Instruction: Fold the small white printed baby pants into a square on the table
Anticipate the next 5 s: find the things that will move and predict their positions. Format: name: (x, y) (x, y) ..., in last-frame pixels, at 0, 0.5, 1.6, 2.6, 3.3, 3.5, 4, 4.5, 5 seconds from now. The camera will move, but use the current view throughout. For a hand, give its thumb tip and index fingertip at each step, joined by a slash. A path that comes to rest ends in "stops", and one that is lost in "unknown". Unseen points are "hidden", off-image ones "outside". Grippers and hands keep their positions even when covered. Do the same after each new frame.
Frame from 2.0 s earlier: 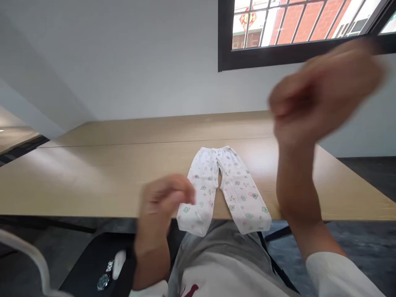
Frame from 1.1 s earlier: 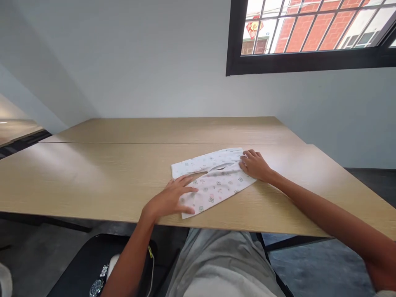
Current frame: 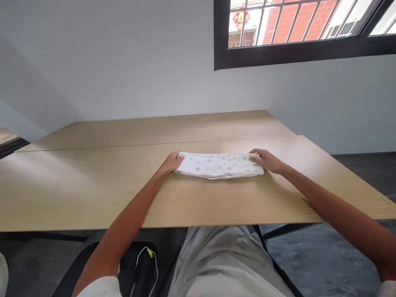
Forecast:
small white printed baby pants: (219, 165) (216, 162) (222, 163) (220, 162) (220, 164) (220, 162) (220, 162) (221, 166) (215, 175)
left hand: (186, 157)/(184, 160) (187, 160)/(187, 151) (219, 174)/(215, 174) (218, 169)/(214, 156) (219, 170)/(212, 157) (215, 165)/(209, 153) (205, 162)/(199, 152) (206, 164)/(203, 159) (200, 169)/(196, 154)
right hand: (249, 157)/(249, 158) (248, 154)/(242, 147) (236, 172)/(236, 174) (226, 167)/(228, 154) (226, 165)/(228, 153) (227, 162)/(231, 151) (240, 154)/(242, 149) (248, 164)/(244, 156) (242, 181)/(233, 177)

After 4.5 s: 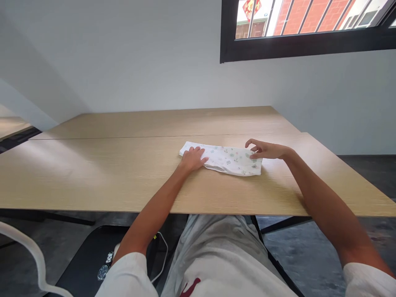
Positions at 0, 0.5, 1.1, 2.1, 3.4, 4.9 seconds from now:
small white printed baby pants: (222, 159) (216, 168) (227, 176) (225, 175) (222, 153) (223, 166)
left hand: (208, 157)/(205, 153) (201, 161)/(198, 147) (219, 184)/(228, 169) (219, 163)/(221, 160) (213, 150)/(211, 156) (220, 165)/(221, 159)
right hand: (249, 158)/(246, 151) (241, 173)/(233, 170) (229, 153)/(230, 156) (228, 159)/(226, 159) (232, 154)/(237, 160) (232, 155)/(228, 152)

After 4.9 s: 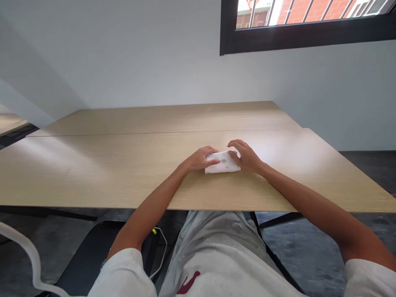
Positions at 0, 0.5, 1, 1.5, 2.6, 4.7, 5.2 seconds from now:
small white printed baby pants: (223, 163) (220, 163) (222, 162) (223, 163) (222, 214) (215, 165) (206, 153)
left hand: (220, 161)/(221, 155) (217, 157)/(220, 156) (213, 157)/(217, 154) (213, 154)/(215, 156) (192, 175)/(204, 178) (215, 175)/(211, 152) (197, 156)/(199, 146)
right hand: (231, 151)/(227, 148) (223, 163)/(219, 151) (229, 155)/(224, 152) (231, 151)/(230, 155) unknown

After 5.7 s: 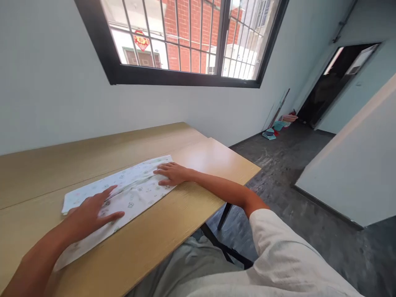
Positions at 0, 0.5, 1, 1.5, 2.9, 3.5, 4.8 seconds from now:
small white printed baby pants: (127, 194) (137, 196) (142, 191) (144, 200) (150, 201) (147, 200) (129, 190)
right hand: (160, 184)/(155, 172) (163, 187)/(156, 173) (159, 189)/(152, 171) (166, 203)/(150, 184) (159, 192)/(150, 183) (158, 191)/(152, 181) (172, 182)/(170, 181)

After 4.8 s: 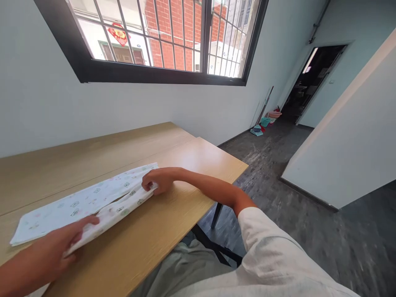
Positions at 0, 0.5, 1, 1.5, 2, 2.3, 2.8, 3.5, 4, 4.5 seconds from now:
small white printed baby pants: (102, 205) (96, 200) (100, 205) (116, 200) (117, 199) (117, 200) (113, 200) (114, 200) (116, 198) (117, 201)
right hand: (155, 189)/(152, 189) (152, 167)/(154, 169) (156, 170)/(160, 169) (154, 167)/(154, 167) (156, 166)/(158, 168) (152, 165)/(152, 161) (155, 165)/(153, 167) (141, 201)/(143, 202) (140, 198)/(142, 199) (146, 191)/(146, 192)

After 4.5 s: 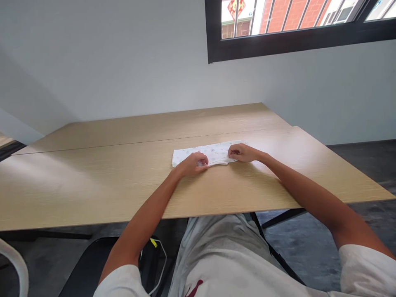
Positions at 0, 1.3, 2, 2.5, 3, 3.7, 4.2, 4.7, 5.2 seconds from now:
small white printed baby pants: (213, 154) (217, 159) (216, 158) (214, 157) (206, 176) (207, 176) (223, 178) stops
left hand: (208, 167)/(207, 166) (212, 163)/(214, 157) (200, 157)/(198, 147) (200, 157)/(196, 157) (199, 159)/(194, 150) (205, 163)/(204, 151) (215, 176)/(222, 172) (217, 168)/(216, 154) (217, 175)/(222, 172)
right hand: (232, 156)/(231, 158) (222, 157)/(218, 153) (230, 149)/(231, 142) (231, 155)/(230, 154) (219, 200)/(213, 194) (227, 209)/(205, 209) (222, 153)/(218, 154) (222, 155)/(218, 156) (221, 160)/(219, 152)

